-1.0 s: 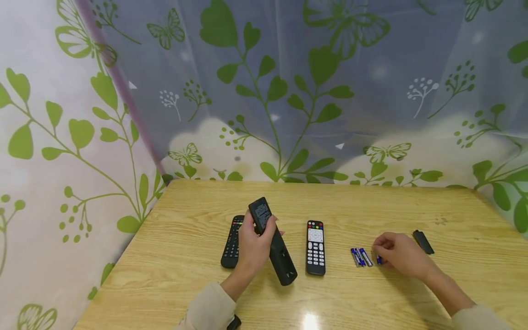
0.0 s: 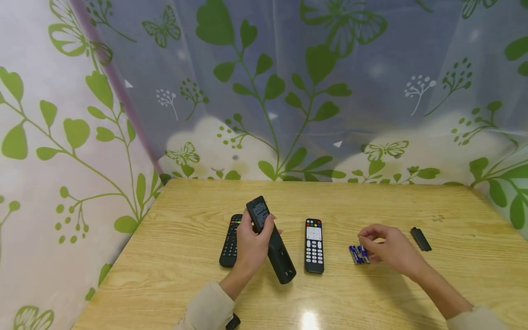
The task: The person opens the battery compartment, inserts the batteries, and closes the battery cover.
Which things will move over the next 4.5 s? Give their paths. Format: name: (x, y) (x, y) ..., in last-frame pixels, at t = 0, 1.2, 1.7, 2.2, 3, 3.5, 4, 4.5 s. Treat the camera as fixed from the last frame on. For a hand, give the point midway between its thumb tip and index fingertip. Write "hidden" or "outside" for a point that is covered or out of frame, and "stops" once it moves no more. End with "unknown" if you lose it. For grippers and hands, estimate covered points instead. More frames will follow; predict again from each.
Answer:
blue and silver battery: (364, 248) (313, 258) (294, 263) (291, 261) (288, 258) stops
right hand: (353, 234) (310, 254) (294, 261) (292, 260) (290, 259) (288, 262) (292, 263) (287, 265)

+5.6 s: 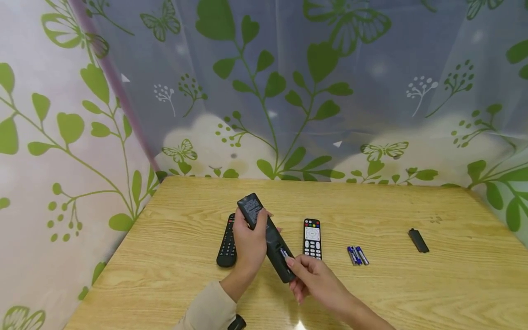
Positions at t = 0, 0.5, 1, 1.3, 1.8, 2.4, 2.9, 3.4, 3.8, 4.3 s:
right hand: (286, 263) (286, 261) (285, 261) (285, 261) (288, 260) (345, 235) (351, 245) (357, 245) (359, 243) (355, 237)

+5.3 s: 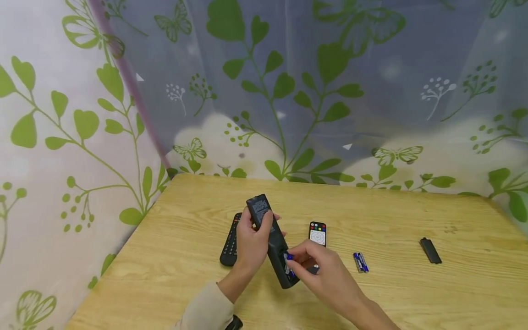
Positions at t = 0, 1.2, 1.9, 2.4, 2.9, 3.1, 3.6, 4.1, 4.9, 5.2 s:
blue and silver battery: (288, 262) (286, 270) (289, 273) (288, 275) (290, 274) (290, 275) (291, 277) (289, 276) (284, 267) (283, 267)
right hand: (286, 255) (282, 251) (279, 251) (279, 256) (281, 255) (282, 255) (282, 259) stops

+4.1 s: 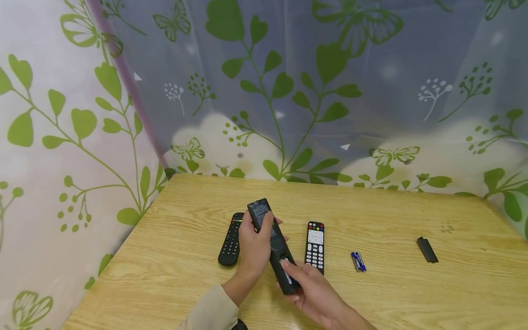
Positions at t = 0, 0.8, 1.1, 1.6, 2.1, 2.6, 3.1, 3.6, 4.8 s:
blue and silver battery: (291, 272) (286, 266) (286, 265) (285, 268) (285, 264) (282, 265) stops
blue and silver battery: (288, 276) (282, 267) (282, 266) (281, 268) (281, 265) (278, 267) stops
right hand: (278, 257) (277, 262) (278, 260) (277, 263) (278, 261) (315, 247) (354, 240) (353, 248) (388, 233)

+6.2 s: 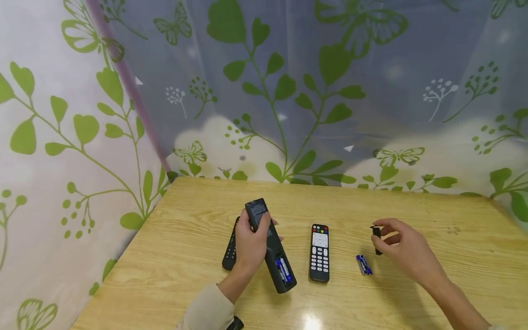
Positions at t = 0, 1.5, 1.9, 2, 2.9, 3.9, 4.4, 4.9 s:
black battery cover: (377, 240) (287, 265) (286, 269) (287, 270) (285, 269) (290, 274) stops
right hand: (364, 227) (283, 258) (281, 261) (281, 261) (281, 259) (286, 262) stops

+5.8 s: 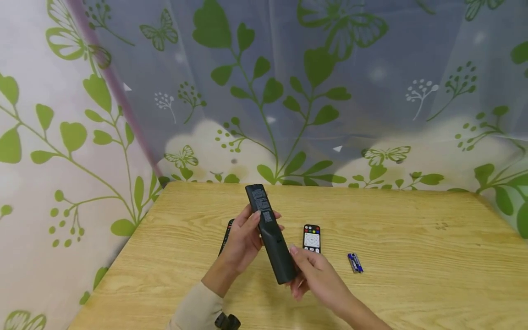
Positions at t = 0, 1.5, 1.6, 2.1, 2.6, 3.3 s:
long black remote control: (271, 234) (264, 236) (263, 236) (264, 246) (262, 250) (261, 250)
left hand: (264, 203) (271, 209) (271, 209) (271, 222) (270, 231) (264, 217)
right hand: (286, 252) (393, 215) (394, 215) (392, 221) (394, 224) (396, 225)

